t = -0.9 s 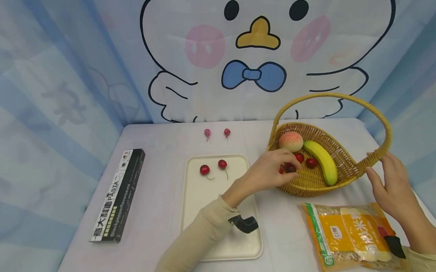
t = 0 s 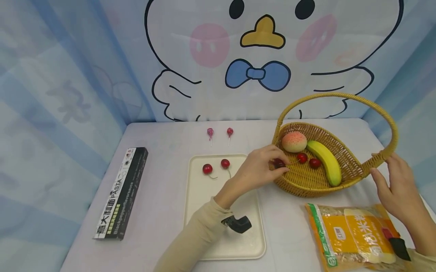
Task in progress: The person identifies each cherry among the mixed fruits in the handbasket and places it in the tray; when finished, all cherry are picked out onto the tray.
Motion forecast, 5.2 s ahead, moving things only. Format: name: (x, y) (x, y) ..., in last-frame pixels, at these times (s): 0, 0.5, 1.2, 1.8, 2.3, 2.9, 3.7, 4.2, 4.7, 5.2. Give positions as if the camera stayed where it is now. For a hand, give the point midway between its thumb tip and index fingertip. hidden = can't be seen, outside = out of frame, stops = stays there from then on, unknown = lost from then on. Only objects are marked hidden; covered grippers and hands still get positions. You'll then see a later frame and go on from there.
dark red cherry: (279, 163) (268, 162) (249, 161) (245, 162) (245, 166) (245, 168) hidden hidden hidden (242, 167)
left hand: (287, 167) (276, 165) (257, 163) (253, 164) (252, 168) (251, 169) (267, 164) (282, 160) (291, 161) (296, 162)

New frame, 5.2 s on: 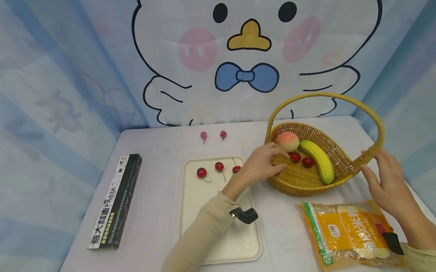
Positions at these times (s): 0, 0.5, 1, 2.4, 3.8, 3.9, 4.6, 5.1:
red cherry with green stem: hidden hidden hidden (281, 162) (272, 171) (269, 171) (248, 174) (231, 176)
left hand: (288, 162) (299, 168) (302, 165) (288, 165) (278, 174) (275, 175) (254, 176) (236, 178)

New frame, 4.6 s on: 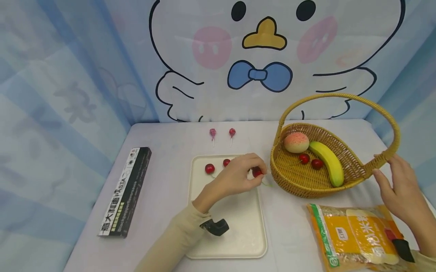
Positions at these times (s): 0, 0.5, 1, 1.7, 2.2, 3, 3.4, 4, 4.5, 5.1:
red cherry with green stem: (258, 172) (240, 173) (224, 175) (210, 182) (210, 186) stops
left hand: (264, 175) (246, 176) (230, 176) (217, 184) (217, 188) (220, 182) (243, 173) (266, 169) (277, 167) (302, 164)

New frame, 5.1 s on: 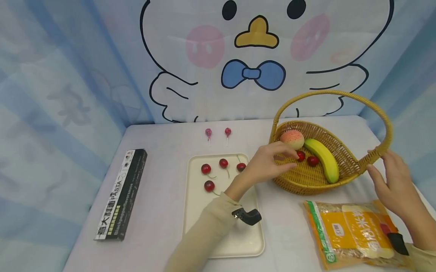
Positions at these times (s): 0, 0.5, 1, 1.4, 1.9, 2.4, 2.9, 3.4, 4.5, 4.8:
red cherry with green stem: (300, 156) (300, 156) (300, 156) (300, 156) (301, 156) (302, 156) (302, 156) (304, 157) (293, 160) (291, 160)
left hand: (297, 161) (306, 158) (310, 157) (318, 155) (318, 164) (312, 164) (308, 159) (310, 159) (300, 161) (297, 162)

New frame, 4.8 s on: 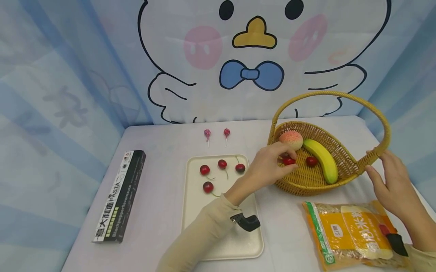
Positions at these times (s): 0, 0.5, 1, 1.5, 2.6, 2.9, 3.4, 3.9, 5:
red cherry with green stem: (289, 161) (276, 162) (264, 164) (251, 167) (227, 172) (227, 175) (226, 175) (228, 175) hidden
left hand: (295, 163) (282, 163) (270, 164) (258, 167) (233, 171) (234, 174) (234, 175) (235, 175) (247, 168)

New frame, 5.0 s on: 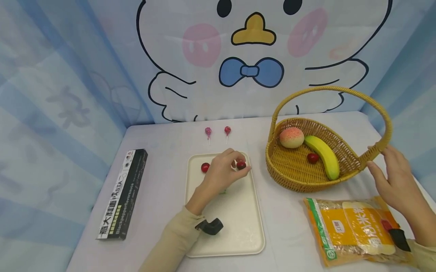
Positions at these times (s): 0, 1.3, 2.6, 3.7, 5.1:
left hand: (248, 166) (286, 160) (317, 153) (324, 150) (316, 163)

